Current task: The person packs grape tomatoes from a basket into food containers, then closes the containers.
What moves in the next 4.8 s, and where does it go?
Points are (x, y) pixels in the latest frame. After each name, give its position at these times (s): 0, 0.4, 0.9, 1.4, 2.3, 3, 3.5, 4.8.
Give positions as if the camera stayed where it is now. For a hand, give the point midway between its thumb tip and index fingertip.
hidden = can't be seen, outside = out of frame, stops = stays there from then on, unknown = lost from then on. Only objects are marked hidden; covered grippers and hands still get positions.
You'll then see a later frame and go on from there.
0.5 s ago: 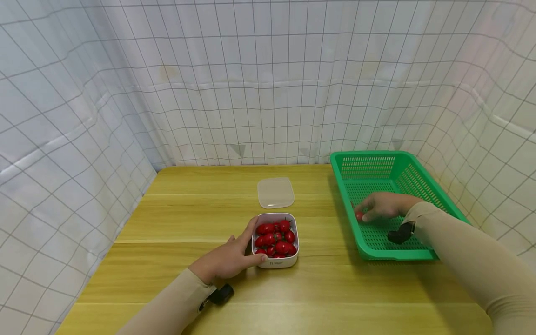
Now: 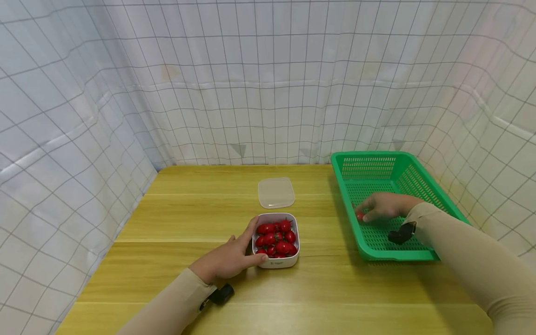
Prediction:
red grape tomato: (359, 215) (360, 215) (361, 214) (368, 204) (347, 187) (305, 205) (295, 212) hidden
right hand: (350, 216) (349, 216) (351, 216) (357, 206) (337, 190) (296, 207) (286, 214) (290, 199)

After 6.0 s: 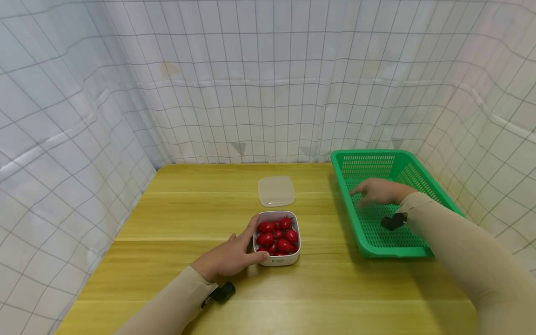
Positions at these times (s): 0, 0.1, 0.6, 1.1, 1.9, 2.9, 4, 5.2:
red grape tomato: hidden hidden hidden (356, 202) (355, 202) (356, 201) hidden (357, 181)

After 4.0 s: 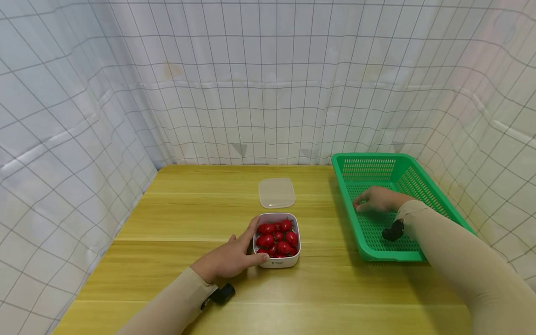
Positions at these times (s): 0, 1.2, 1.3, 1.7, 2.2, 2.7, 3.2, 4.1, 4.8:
red grape tomato: hidden (358, 184) (358, 180) (335, 179) (300, 200) (285, 214) hidden hidden hidden

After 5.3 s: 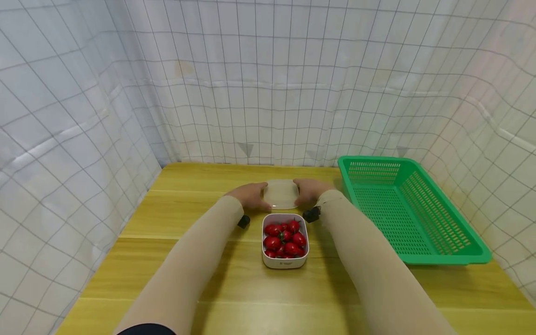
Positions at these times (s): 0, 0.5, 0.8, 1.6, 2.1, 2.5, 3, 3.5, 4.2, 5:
translucent square container lid: (281, 194) (279, 195) (277, 195) (277, 192) (276, 180) (275, 172) (278, 171) (280, 182) (285, 191) (283, 189)
left hand: (262, 195) (259, 195) (258, 196) (257, 194) (256, 182) (257, 173) (256, 167) (259, 170) (258, 176) (259, 177)
right hand: (285, 191) (284, 194) (282, 195) (281, 189) (282, 176) (282, 167) (284, 165) (289, 168) (291, 174) (292, 174)

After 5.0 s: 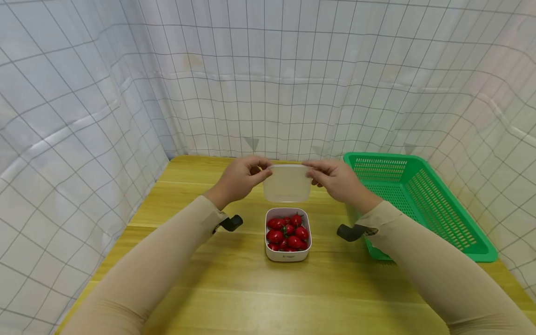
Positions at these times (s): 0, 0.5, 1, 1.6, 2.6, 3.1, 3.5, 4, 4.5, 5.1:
translucent square container lid: (287, 183) (286, 188) (287, 194) (288, 203) (288, 218) (289, 222) (288, 222) (289, 227) stops
left hand: (265, 171) (264, 179) (264, 190) (264, 205) (266, 232) (265, 239) (265, 243) (264, 245) (270, 233) (270, 234)
right hand: (297, 169) (296, 177) (296, 188) (298, 203) (300, 231) (300, 240) (294, 235) (298, 236) (293, 227) (294, 229)

